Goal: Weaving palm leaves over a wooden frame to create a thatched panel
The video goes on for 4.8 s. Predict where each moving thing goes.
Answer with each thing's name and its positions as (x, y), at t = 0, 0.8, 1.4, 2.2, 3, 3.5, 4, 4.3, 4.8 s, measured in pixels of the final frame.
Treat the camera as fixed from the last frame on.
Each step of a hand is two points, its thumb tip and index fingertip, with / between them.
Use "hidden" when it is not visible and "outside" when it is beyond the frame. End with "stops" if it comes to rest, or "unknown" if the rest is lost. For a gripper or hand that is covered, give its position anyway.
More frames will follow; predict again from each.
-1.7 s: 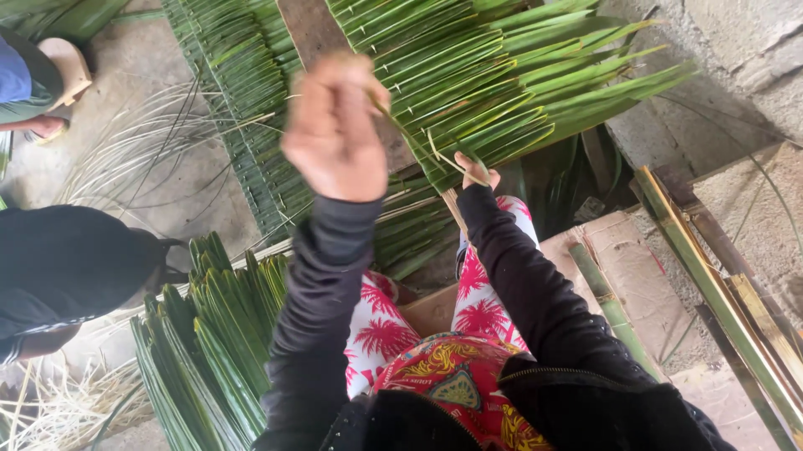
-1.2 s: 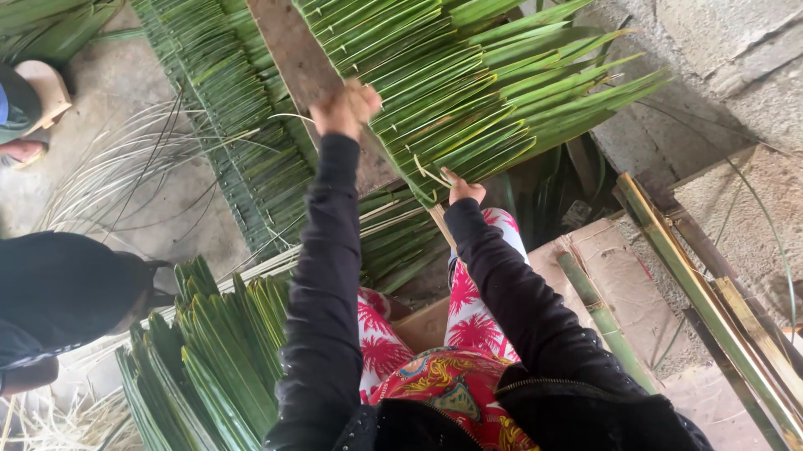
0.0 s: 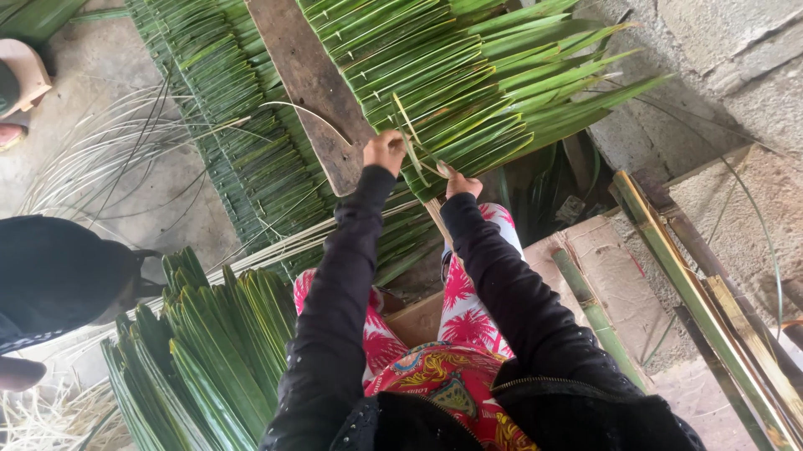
thin pale stitching strip: (409, 140) (408, 95) (407, 65) (399, 35) (473, 45) (527, 97) (530, 97) (540, 96) (456, 91)
left hand: (410, 146)/(411, 143) (458, 207)/(452, 215) (439, 194)/(436, 170) (431, 182)/(430, 181) (465, 229)/(470, 221) (479, 259)/(482, 257) (485, 258)/(489, 258) (489, 258)/(493, 259) (463, 263)/(446, 225)
right hand: (448, 166)/(458, 178) (443, 147)/(458, 158) (428, 154)/(448, 158) (448, 152)/(463, 159) (440, 150)/(471, 160) (437, 148)/(469, 156) (436, 149)/(466, 157) (435, 147)/(466, 157) (438, 150)/(457, 163)

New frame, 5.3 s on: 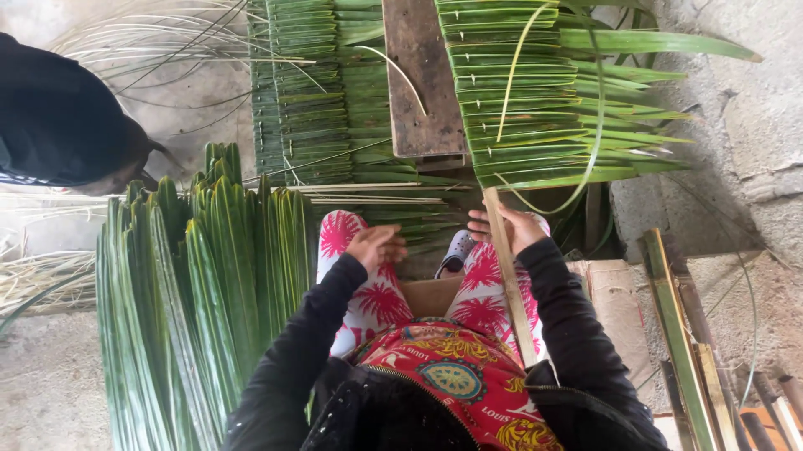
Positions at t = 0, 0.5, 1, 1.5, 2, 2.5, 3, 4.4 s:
thatched palm panel on a bamboo slat: (533, 98) (526, 109) (510, 119) (496, 101) stops
long green palm leaf: hidden hidden hidden hidden (216, 308) (207, 296) (298, 278) (329, 308)
left hand: (395, 233)/(396, 228) (387, 222)/(391, 217) (392, 231)/(396, 226) (296, 253)/(295, 247) (214, 286)/(188, 292) (222, 283)/(193, 288) (323, 256)/(292, 243) (208, 310)/(182, 318)
right hand: (499, 201)/(483, 200) (479, 204)/(485, 218) (469, 204)/(474, 207) (508, 190)/(514, 191) (509, 189)/(509, 189) (514, 190)/(510, 187) (437, 208)/(427, 217) (357, 237)/(348, 231)

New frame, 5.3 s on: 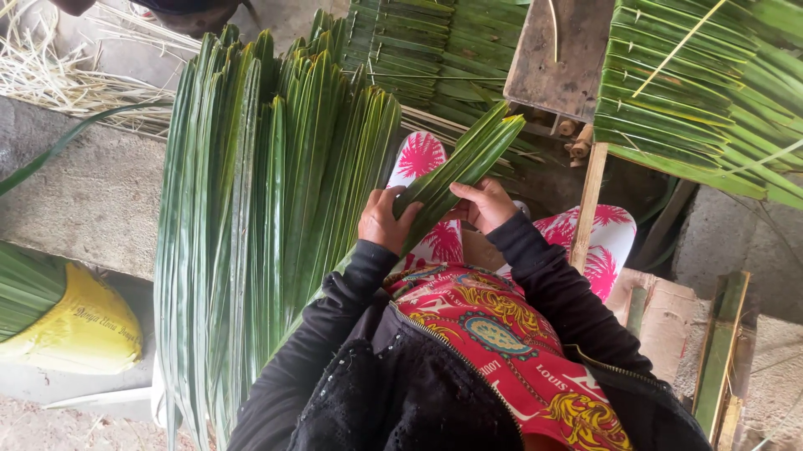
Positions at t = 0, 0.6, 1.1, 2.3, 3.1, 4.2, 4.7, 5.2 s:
long green palm leaf: (417, 210) (420, 211) (425, 215) (437, 186) (491, 172) (498, 167) (490, 167) (493, 171)
long green palm leaf: (412, 200) (415, 204) (422, 208) (438, 178) (507, 167) (526, 164) (516, 163) (515, 167)
left hand: (421, 207)/(402, 189) (426, 212)/(410, 193) (430, 215)/(414, 193) (516, 213)/(521, 181) (558, 201)/(576, 174) (562, 197)/(587, 178) (557, 176)/(559, 168) (557, 176)/(560, 170)
right hand: (453, 187)/(450, 181) (454, 176)/(450, 180) (461, 170)/(456, 178) (610, 194)/(600, 186) (649, 195)/(626, 201) (597, 183)/(591, 195) (589, 188)/(585, 197) (599, 190)/(595, 202)

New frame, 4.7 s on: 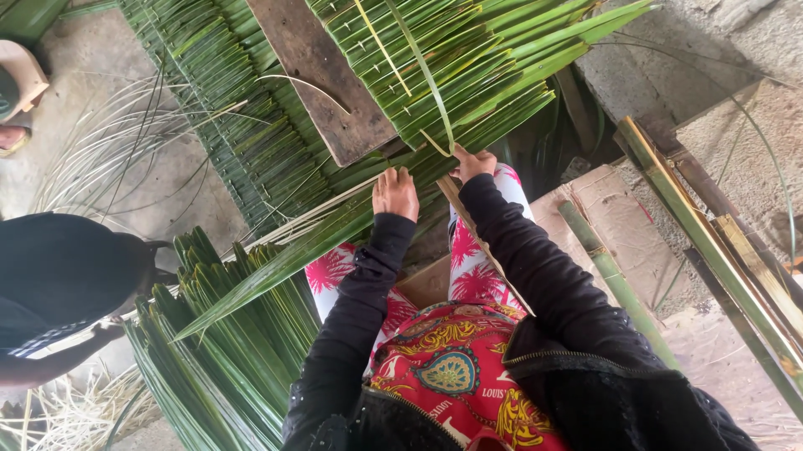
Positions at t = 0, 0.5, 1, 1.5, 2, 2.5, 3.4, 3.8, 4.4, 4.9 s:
long green palm leaf: (366, 210) (374, 209) (378, 209) (387, 207) (490, 138) (525, 123) (523, 112) (529, 118) (535, 130) (526, 113)
long green palm leaf: (363, 207) (370, 206) (374, 206) (383, 204) (490, 133) (522, 118) (520, 107) (526, 113) (532, 125) (523, 108)
left hand: (409, 176)/(404, 170) (413, 172)/(407, 170) (414, 174)/(412, 177) (438, 155)/(421, 172) (438, 155)/(432, 169) (430, 151)/(425, 155) (427, 152)/(424, 155) (429, 148)/(424, 152) (422, 145)/(424, 149) (419, 154)/(425, 159)
right hand: (455, 145)/(463, 151) (464, 139)/(474, 145) (463, 141)/(475, 150) (461, 148)/(471, 156) (462, 150)/(472, 162) (472, 142)/(478, 168) (498, 110)/(513, 126) (501, 113)/(511, 125) (506, 119)/(518, 138) (498, 108)/(512, 125)

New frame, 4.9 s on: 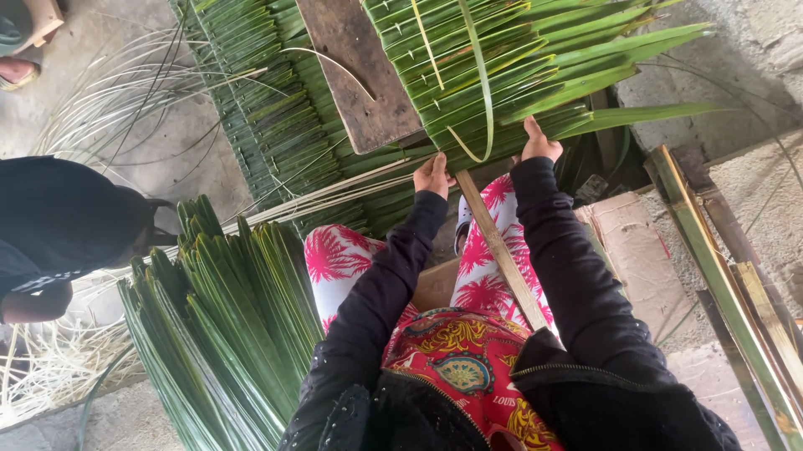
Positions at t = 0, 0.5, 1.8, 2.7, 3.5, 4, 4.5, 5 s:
thin pale stitching strip: (481, 63) (481, 63) (481, 63) (481, 63) (431, 28) (501, 118) (549, 205) (565, 142)
left hand: (443, 154)/(447, 159) (438, 150)/(444, 158) (448, 141)/(441, 149) (420, 96)/(418, 89) (433, 102)/(430, 103) (443, 140)/(441, 139) (451, 141)/(448, 142) (458, 138)/(449, 139)
right hand: (530, 117)/(541, 136) (529, 113)/(537, 129) (521, 116)/(523, 133) (472, 135)/(485, 151) (469, 144)/(485, 163) (469, 141)/(486, 159) stops

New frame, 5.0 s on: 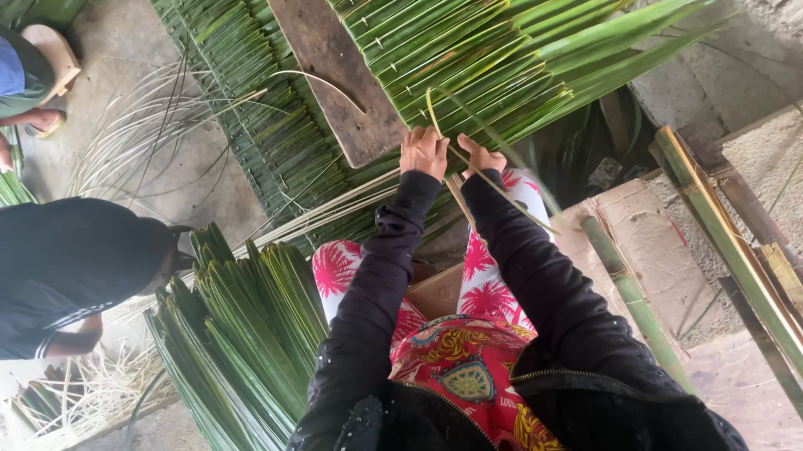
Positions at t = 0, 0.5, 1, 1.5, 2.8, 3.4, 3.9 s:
thin pale stitching strip: (508, 150) (526, 159) (507, 188) (516, 195) (532, 193) (534, 206) (529, 206)
left hand: (448, 138)/(439, 139) (442, 162)/(446, 154) (428, 187)/(434, 171) (433, 165)/(432, 163) (455, 171)/(451, 163) (457, 170)/(453, 169) (446, 166)/(448, 166)
right hand: (461, 133)/(487, 148) (466, 135)/(489, 149) (465, 130)/(485, 144) (464, 132)/(479, 141) (442, 132)/(461, 137) (450, 135)/(464, 145) (455, 137)/(473, 149)

